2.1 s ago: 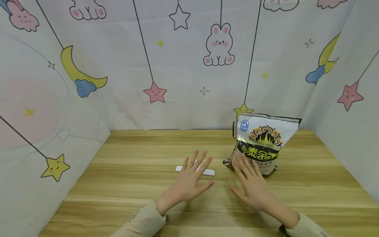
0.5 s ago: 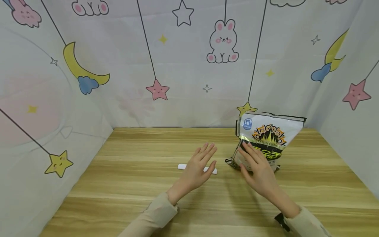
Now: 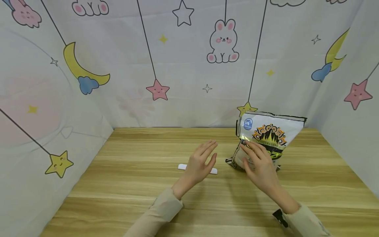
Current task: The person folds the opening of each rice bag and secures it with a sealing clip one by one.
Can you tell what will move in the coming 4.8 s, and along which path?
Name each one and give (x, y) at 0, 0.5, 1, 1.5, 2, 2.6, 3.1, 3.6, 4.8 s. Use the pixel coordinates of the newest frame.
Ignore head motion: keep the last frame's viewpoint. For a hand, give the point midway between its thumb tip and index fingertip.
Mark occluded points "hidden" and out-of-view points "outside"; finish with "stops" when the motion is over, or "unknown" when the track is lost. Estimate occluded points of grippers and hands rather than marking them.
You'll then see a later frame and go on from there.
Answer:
left hand: (213, 148) (214, 142) (218, 139) (221, 137) (222, 137) (220, 135) (223, 133) (223, 129) (233, 133)
right hand: (238, 150) (241, 145) (245, 141) (246, 134) (248, 129) (249, 125) (253, 120) (255, 115) (251, 111)

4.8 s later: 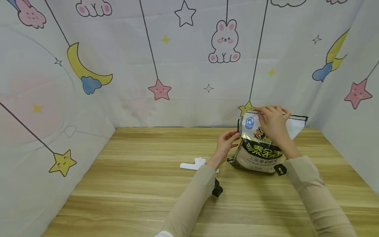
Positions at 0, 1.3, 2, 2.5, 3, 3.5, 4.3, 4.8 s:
right hand: (252, 111) (252, 111) (252, 112) (253, 112) (254, 112) (253, 113) (250, 114) (250, 118)

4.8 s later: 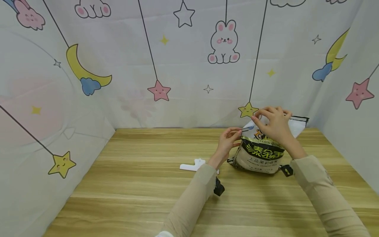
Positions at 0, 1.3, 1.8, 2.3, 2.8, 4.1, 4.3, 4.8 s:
left hand: (237, 130) (238, 131) (238, 131) (237, 132) (237, 131) (233, 131) (231, 132) (228, 132)
right hand: (250, 119) (256, 114) stops

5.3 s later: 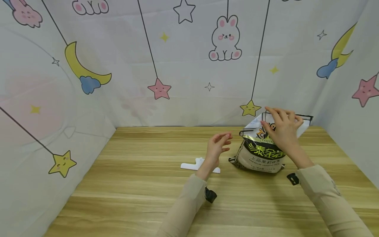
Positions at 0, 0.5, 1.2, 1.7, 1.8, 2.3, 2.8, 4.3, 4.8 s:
left hand: (226, 133) (221, 136) (217, 141) (211, 144) (210, 144) (204, 146) (199, 146) (199, 155) (197, 161)

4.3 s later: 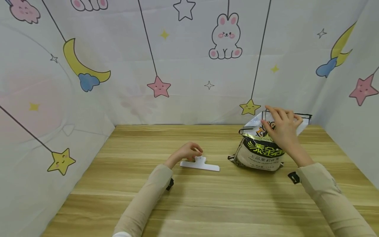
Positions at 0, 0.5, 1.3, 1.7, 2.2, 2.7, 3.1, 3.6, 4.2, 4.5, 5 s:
white sealing clip: (200, 165) (200, 167) (199, 167) (199, 167) (201, 166) (204, 163) (206, 163) (207, 160) (209, 153) (210, 151) (215, 144)
left hand: (199, 153) (197, 160) (197, 160) (197, 160) (199, 157) (199, 153) (200, 154) (200, 153) (201, 146) (203, 144) (208, 139)

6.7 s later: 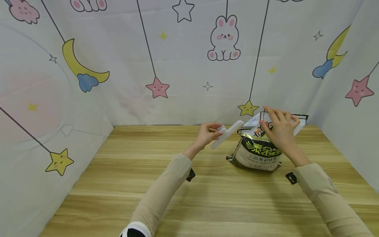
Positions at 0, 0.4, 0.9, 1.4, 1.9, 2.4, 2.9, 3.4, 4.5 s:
white sealing clip: (226, 134) (226, 133) (228, 134) (228, 134) (230, 134) (232, 133) (235, 131) (239, 129) (247, 123)
left hand: (219, 129) (219, 128) (221, 130) (221, 129) (223, 129) (225, 128) (228, 126) (231, 123) (238, 119)

